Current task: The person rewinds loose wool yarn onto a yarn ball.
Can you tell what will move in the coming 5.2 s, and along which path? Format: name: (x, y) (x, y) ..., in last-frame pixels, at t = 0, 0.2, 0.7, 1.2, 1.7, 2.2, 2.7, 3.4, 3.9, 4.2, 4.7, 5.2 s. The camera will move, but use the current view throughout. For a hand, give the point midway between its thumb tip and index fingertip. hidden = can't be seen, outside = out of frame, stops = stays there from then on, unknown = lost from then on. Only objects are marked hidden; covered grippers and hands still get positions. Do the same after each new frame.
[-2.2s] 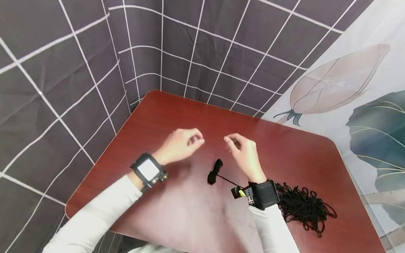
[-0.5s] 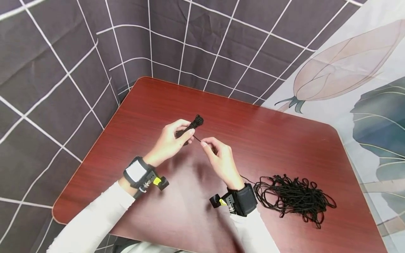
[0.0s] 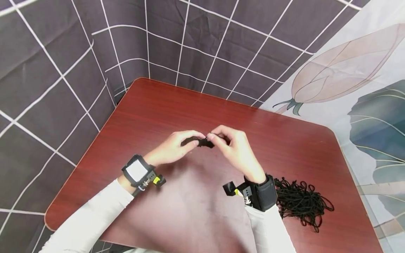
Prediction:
wound black yarn bundle: (199, 142) (203, 144) (206, 113) (211, 131) (208, 123) (203, 119) (215, 143) (202, 119) (213, 141) (213, 137) (201, 118) (210, 134)
left hand: (203, 140) (206, 143) (208, 114) (215, 133) (209, 125) (206, 120) (215, 143) (205, 120) (215, 141) (213, 137) (204, 119) (212, 135)
right hand: (211, 139) (214, 126) (208, 131) (223, 129) (217, 130) (209, 136) (226, 129) (206, 135) (226, 127) (222, 127) (203, 138) (221, 132)

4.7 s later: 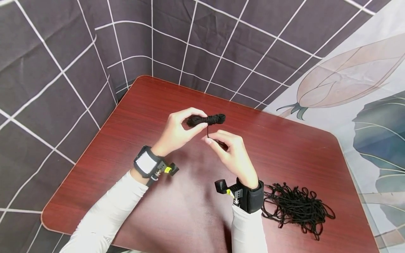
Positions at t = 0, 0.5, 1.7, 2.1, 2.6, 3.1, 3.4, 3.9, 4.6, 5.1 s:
wound black yarn bundle: (206, 120) (215, 137) (208, 122) (210, 131) (217, 146) (210, 122) (209, 125) (216, 142) (214, 128) (213, 133)
left hand: (209, 121) (217, 138) (209, 124) (215, 133) (216, 145) (209, 124) (211, 126) (216, 143) (212, 130) (215, 135)
right hand: (207, 141) (227, 136) (206, 143) (218, 141) (226, 136) (211, 139) (209, 143) (229, 137) (215, 138) (221, 141)

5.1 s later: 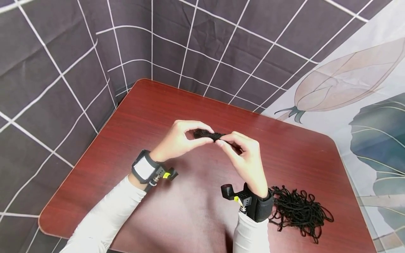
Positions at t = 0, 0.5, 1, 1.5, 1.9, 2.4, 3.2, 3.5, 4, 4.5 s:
wound black yarn bundle: (211, 136) (218, 155) (213, 132) (212, 131) (217, 152) (211, 128) (216, 152) (216, 149) (210, 127) (218, 155)
left hand: (214, 138) (216, 155) (211, 133) (213, 133) (216, 151) (210, 130) (215, 151) (213, 148) (211, 130) (217, 154)
right hand: (220, 144) (227, 143) (214, 143) (215, 145) (228, 141) (211, 142) (221, 145) (223, 140) (209, 147) (224, 145)

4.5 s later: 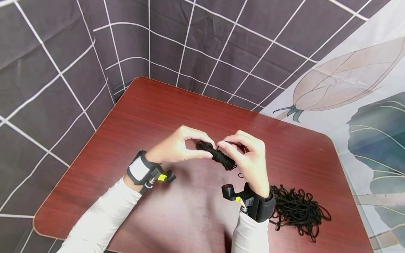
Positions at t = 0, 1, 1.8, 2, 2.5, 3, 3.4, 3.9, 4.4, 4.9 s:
wound black yarn bundle: (216, 155) (210, 134) (217, 155) (212, 134) (211, 141) (215, 150) (206, 126) (213, 157) (211, 135) (209, 137)
left hand: (215, 154) (212, 136) (214, 151) (210, 135) (213, 143) (211, 147) (206, 126) (214, 154) (208, 135) (211, 138)
right hand: (222, 144) (214, 144) (222, 137) (213, 139) (214, 144) (218, 140) (203, 147) (221, 143) (209, 140) (212, 146)

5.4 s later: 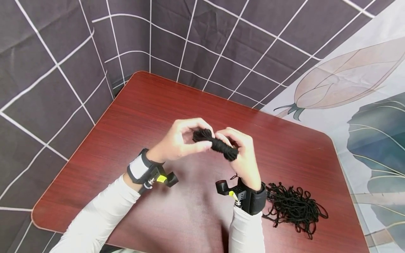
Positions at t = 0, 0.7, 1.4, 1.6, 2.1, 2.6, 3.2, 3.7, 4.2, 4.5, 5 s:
wound black yarn bundle: (216, 144) (212, 137) (210, 124) (207, 122) (214, 158) (207, 119) (215, 156) (211, 128) (211, 138) (213, 157) (207, 122)
left hand: (213, 141) (214, 137) (208, 124) (208, 122) (213, 154) (204, 118) (215, 152) (207, 126) (214, 140) (213, 152) (204, 120)
right hand: (217, 138) (217, 144) (206, 140) (207, 143) (222, 141) (207, 144) (227, 138) (205, 140) (219, 143) (221, 141) (203, 143)

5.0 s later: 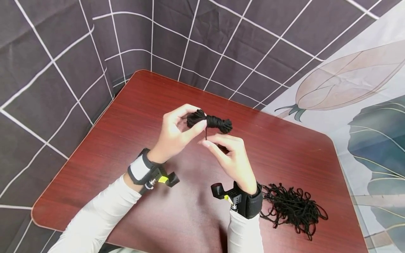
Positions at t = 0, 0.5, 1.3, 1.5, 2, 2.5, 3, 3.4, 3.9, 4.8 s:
wound black yarn bundle: (209, 122) (215, 146) (208, 120) (211, 129) (219, 153) (215, 131) (213, 132) (219, 157) (214, 125) (222, 154)
left hand: (207, 120) (215, 145) (208, 120) (213, 129) (217, 148) (213, 126) (216, 132) (218, 152) (210, 124) (220, 149)
right hand: (205, 143) (224, 142) (207, 146) (212, 147) (224, 140) (211, 139) (219, 146) (227, 140) (207, 140) (222, 139)

